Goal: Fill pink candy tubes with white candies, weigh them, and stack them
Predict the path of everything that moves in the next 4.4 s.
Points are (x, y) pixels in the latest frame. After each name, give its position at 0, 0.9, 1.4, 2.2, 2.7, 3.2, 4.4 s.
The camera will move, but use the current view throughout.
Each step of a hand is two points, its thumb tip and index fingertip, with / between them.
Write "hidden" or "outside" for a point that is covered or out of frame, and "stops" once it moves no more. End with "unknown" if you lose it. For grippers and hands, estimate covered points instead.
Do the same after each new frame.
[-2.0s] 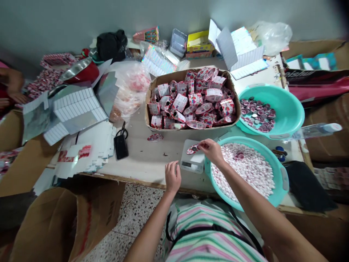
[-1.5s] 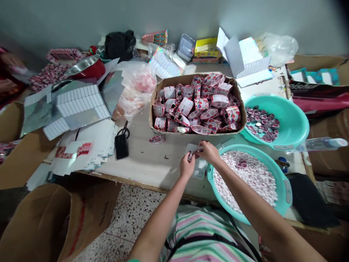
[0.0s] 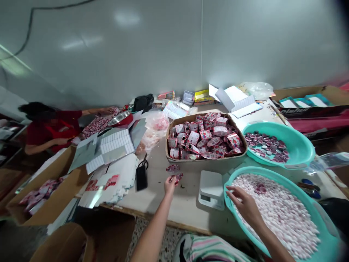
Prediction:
pink candy tube: (176, 178) (170, 166) (173, 169) stops
pink candy tube: hidden hidden (210, 153) (236, 193) (245, 203) (268, 213) (270, 213)
left hand: (176, 175)/(174, 176) (171, 161)/(165, 161) (213, 157)/(212, 150) (242, 199)/(231, 189) (254, 213)/(240, 195) (270, 220)/(272, 208) (274, 223)/(274, 207)
right hand: (227, 193)/(226, 190) (237, 214)/(239, 213) (241, 205)/(248, 196) (259, 198)/(257, 199) (285, 200)/(278, 197) unknown

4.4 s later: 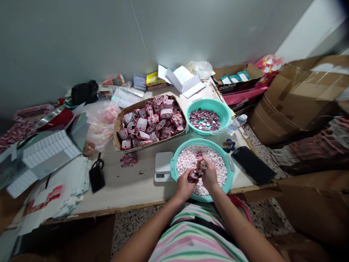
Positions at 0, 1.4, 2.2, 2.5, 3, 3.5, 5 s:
pink candy tube: (194, 176) (194, 175) (190, 178) (187, 176) (185, 175) (193, 177) (171, 174)
left hand: (196, 182)/(197, 170) (198, 182)/(196, 170) (195, 181)/(189, 173) (192, 180)/(187, 171) (190, 179)/(185, 171) (192, 184)/(193, 173) (176, 176)/(169, 170)
right hand: (203, 157)/(200, 161) (205, 158)/(196, 163) (213, 163)/(207, 166) (197, 175)/(199, 172) (197, 171)/(202, 177) (209, 159)/(207, 164) (237, 159)/(226, 164)

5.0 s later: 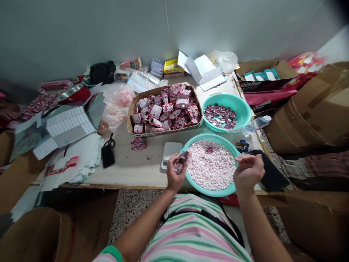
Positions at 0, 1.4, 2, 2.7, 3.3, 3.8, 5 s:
pink candy tube: (181, 162) (170, 150) stops
handful of white candies: hidden hidden hidden (198, 170) (200, 166) (183, 148) (173, 145)
left hand: (185, 165)/(179, 158) (154, 169)/(151, 160) (153, 171)/(151, 163) (153, 172)/(152, 166) (154, 168)/(154, 164) (152, 167)/(152, 163) (147, 168)/(147, 165)
right hand: (257, 158)/(242, 161) (198, 179)/(199, 180) (196, 181)/(197, 182) (193, 166)/(197, 170) (201, 157)/(201, 161) (185, 142)/(185, 143) (177, 135)/(175, 142)

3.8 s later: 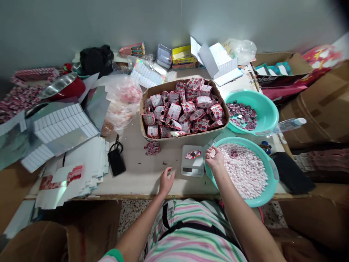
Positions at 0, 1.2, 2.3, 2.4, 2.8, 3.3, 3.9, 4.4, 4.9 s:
small round pink lid: hidden hidden hidden hidden hidden hidden (231, 152) (233, 155) (239, 157)
handful of white candies: (211, 153) (199, 150) (198, 150) (198, 151) (199, 150) (203, 149) hidden hidden hidden
left hand: (173, 173)/(172, 169) (167, 175)/(167, 171) (167, 174)/(167, 171) (167, 174)/(167, 171) (167, 174)/(167, 171) (168, 173)/(169, 172) (168, 171)/(169, 170) (182, 165)/(179, 158) (194, 162)/(196, 155)
right hand: (212, 146)/(214, 148) (204, 139)/(202, 146) (206, 140)/(202, 147) (206, 140)/(202, 148) (208, 138)/(203, 147) (209, 139)/(205, 147) (235, 164)/(234, 170) (234, 156)/(232, 153) (242, 160)/(241, 159)

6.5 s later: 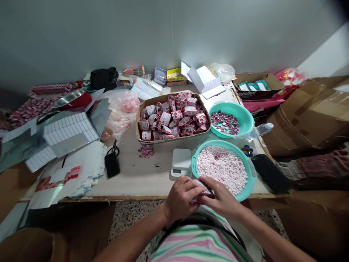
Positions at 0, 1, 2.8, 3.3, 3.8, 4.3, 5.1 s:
pink candy tube: (203, 193) (159, 179) (151, 157) stops
pink candy tube: hidden hidden (154, 127) (188, 163) (209, 174) (221, 180) (228, 182)
handful of white candies: hidden hidden hidden hidden (223, 167) (240, 175) (239, 176)
left hand: (201, 201)/(206, 191) (157, 181)/(159, 174) (156, 124)/(151, 121) (189, 163)/(181, 157) (209, 174)/(203, 166) (222, 186)/(219, 175) (230, 189)/(229, 176)
right hand: (202, 196)/(197, 186) (156, 181)/(158, 176) (227, 174)/(228, 173) (214, 166)/(217, 164) (218, 164)/(221, 170) (239, 164)/(239, 168) (243, 163)/(239, 169)

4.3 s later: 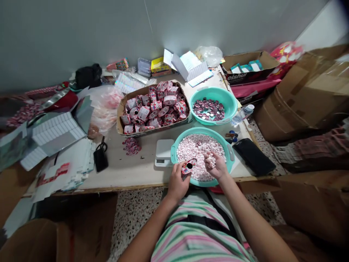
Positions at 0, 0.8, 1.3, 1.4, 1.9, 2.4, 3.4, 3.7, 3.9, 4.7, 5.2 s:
pink candy tube: (189, 167) (197, 169) (197, 169) (197, 169) (196, 167) (197, 166) (191, 161) (191, 162) (192, 163) (195, 164) (195, 165)
handful of white candies: (211, 161) (204, 161) (205, 162) (204, 161) (201, 161) hidden hidden hidden hidden hidden hidden
left hand: (190, 173)/(188, 162) (199, 175)/(199, 163) (200, 175)/(199, 163) (200, 175)/(199, 163) (200, 173)/(199, 163) (201, 171)/(200, 161) (194, 166)/(191, 157) (193, 167)/(190, 157) (193, 168)/(191, 158) (197, 171)/(196, 159) (198, 170)/(197, 159)
right hand: (210, 151)/(211, 155) (208, 149)/(205, 155) (207, 148)/(203, 155) (206, 148)/(202, 155) (207, 147)/(199, 154) (210, 147)/(199, 156) (197, 164)/(202, 165) (207, 146)/(208, 154) (212, 143)/(212, 147) (205, 147)/(203, 155) (205, 147)/(201, 156)

